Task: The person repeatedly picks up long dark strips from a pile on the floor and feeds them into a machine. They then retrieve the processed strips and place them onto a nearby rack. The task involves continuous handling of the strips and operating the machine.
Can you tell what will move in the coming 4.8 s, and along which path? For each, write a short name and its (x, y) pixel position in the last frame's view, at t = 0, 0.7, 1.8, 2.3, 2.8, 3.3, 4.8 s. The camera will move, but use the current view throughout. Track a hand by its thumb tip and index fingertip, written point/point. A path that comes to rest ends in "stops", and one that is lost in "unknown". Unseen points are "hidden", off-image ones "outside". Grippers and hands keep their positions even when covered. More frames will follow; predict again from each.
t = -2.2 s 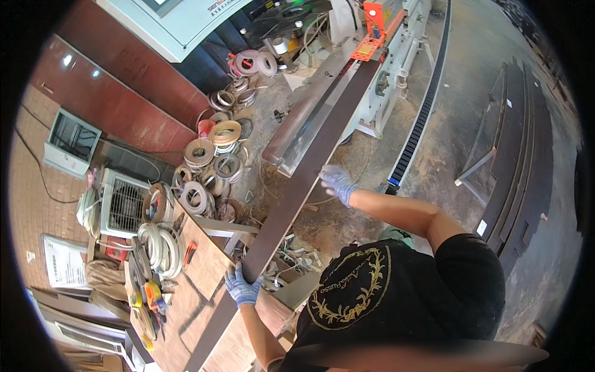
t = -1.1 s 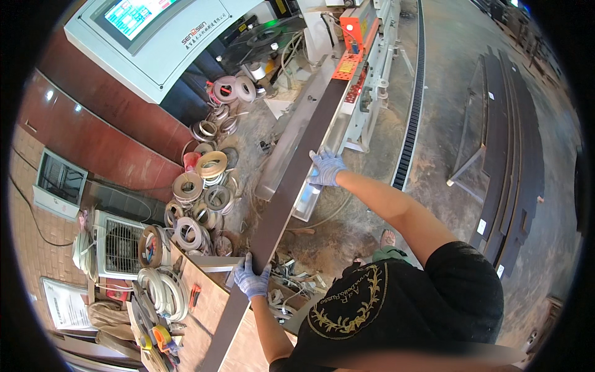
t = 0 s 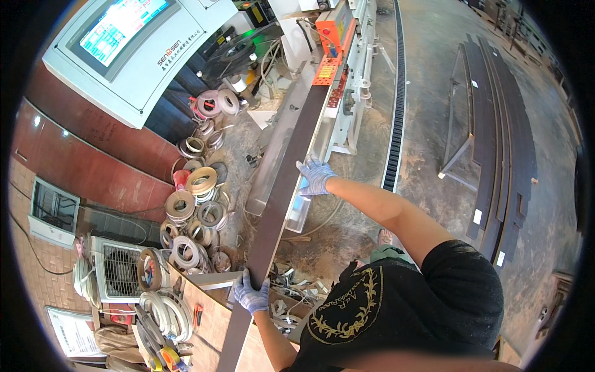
long dark wood strip: (283, 191) (283, 189) (283, 187) (285, 183) (299, 158) (323, 123) (323, 123)
long narrow dark wood strip: (486, 147) (486, 147) (486, 147) (486, 147) (486, 147) (486, 147) (479, 136)
left hand: (268, 282)/(246, 270) (268, 282)/(246, 270) (269, 281)/(246, 270) (268, 280)/(246, 267) (285, 248)/(266, 234) (365, 254)/(364, 241) (468, 184)/(464, 178)

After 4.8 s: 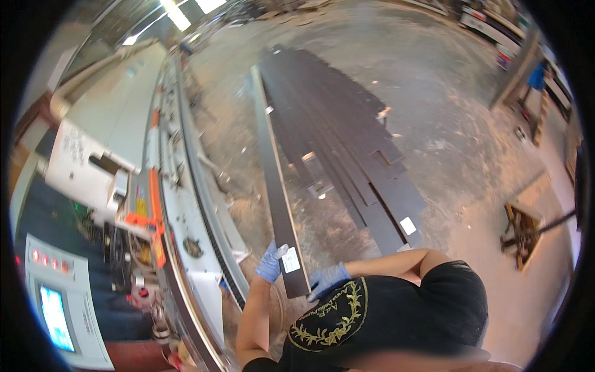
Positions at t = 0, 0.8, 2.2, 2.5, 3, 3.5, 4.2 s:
long narrow dark wood strip: (274, 181) (282, 286) (263, 369) outside outside outside (231, 371)
left hand: (285, 247)/(288, 235) (300, 355)/(267, 348) outside outside outside outside outside
right hand: (311, 302)/(311, 300) (262, 256)/(262, 267) (234, 343)/(240, 347) outside (269, 359)/(272, 358) (276, 354)/(281, 349) (245, 353)/(236, 343)

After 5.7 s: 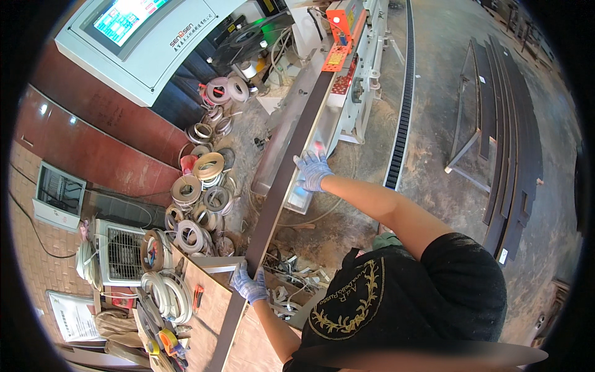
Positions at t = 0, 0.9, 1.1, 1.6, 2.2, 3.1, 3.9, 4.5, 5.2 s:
long narrow dark wood strip: (277, 193) (277, 191) (277, 190) (278, 191) (278, 191) (278, 189) (279, 188) (279, 190) (284, 132)
left hand: (259, 270)/(243, 261) (259, 267)/(245, 260) (260, 267)/(245, 260) (259, 266)/(245, 260) (259, 265)/(245, 259) (261, 264)/(245, 258) (262, 261)/(247, 255) (282, 224)/(265, 218) (350, 255)/(346, 246)

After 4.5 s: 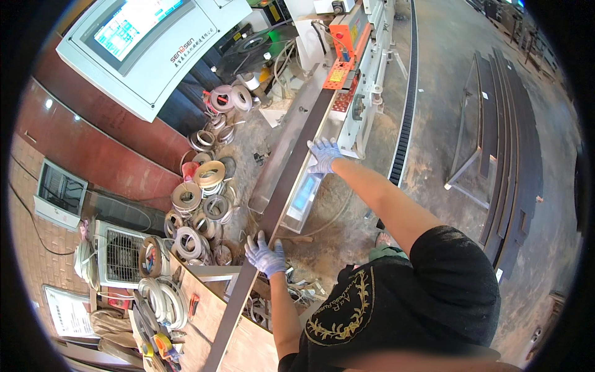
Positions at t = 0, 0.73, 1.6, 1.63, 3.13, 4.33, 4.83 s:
long narrow dark wood strip: (277, 205) (284, 147) stops
dark wood strip with white label: (487, 116) (487, 116) (494, 120) (494, 121) (480, 192) (295, 255) (273, 256)
left hand: (278, 241)/(262, 234) (344, 271)/(341, 262) (352, 303)/(342, 295) (352, 304)/(342, 296) (349, 297)/(349, 286) (268, 322)/(244, 311) (260, 309)/(238, 302)
right hand: (309, 172)/(309, 142) (449, 240)/(461, 233) (473, 175)/(473, 178) (473, 175)/(472, 178) (459, 175)/(447, 175) (300, 220)/(295, 229) (317, 227)/(310, 230)

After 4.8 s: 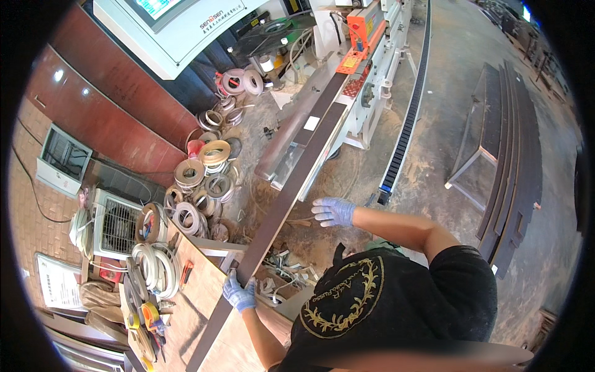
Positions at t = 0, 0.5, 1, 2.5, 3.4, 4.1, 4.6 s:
dark wood strip with white label: (275, 219) (275, 213) (276, 207) (282, 176) (283, 172) (285, 168) (285, 166)
right hand: (319, 199)/(312, 203) (335, 200)/(329, 204) (339, 196)/(333, 200) unknown

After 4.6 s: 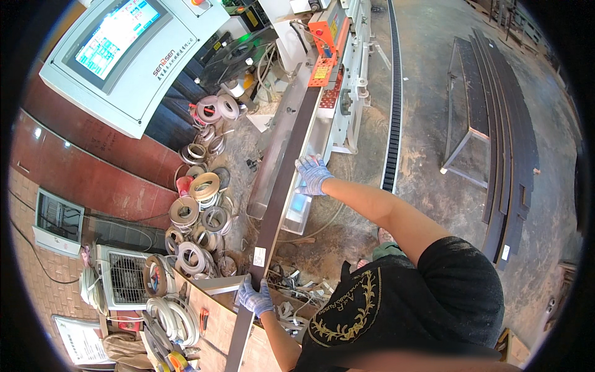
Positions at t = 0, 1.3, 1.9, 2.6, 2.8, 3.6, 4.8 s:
dark wood strip with white label: (276, 203) (277, 203) (278, 200) (279, 197) (282, 184) (298, 118) (298, 118)
thin dark wood strip: (493, 119) (493, 119) (493, 119) (493, 119) (493, 119) (493, 119) (503, 136)
left hand: (263, 281)/(249, 276) (266, 278)/(250, 272) (267, 275)/(251, 269) (269, 267)/(253, 262) (272, 252)/(257, 248) (367, 251)/(365, 240) (481, 196)/(474, 195)

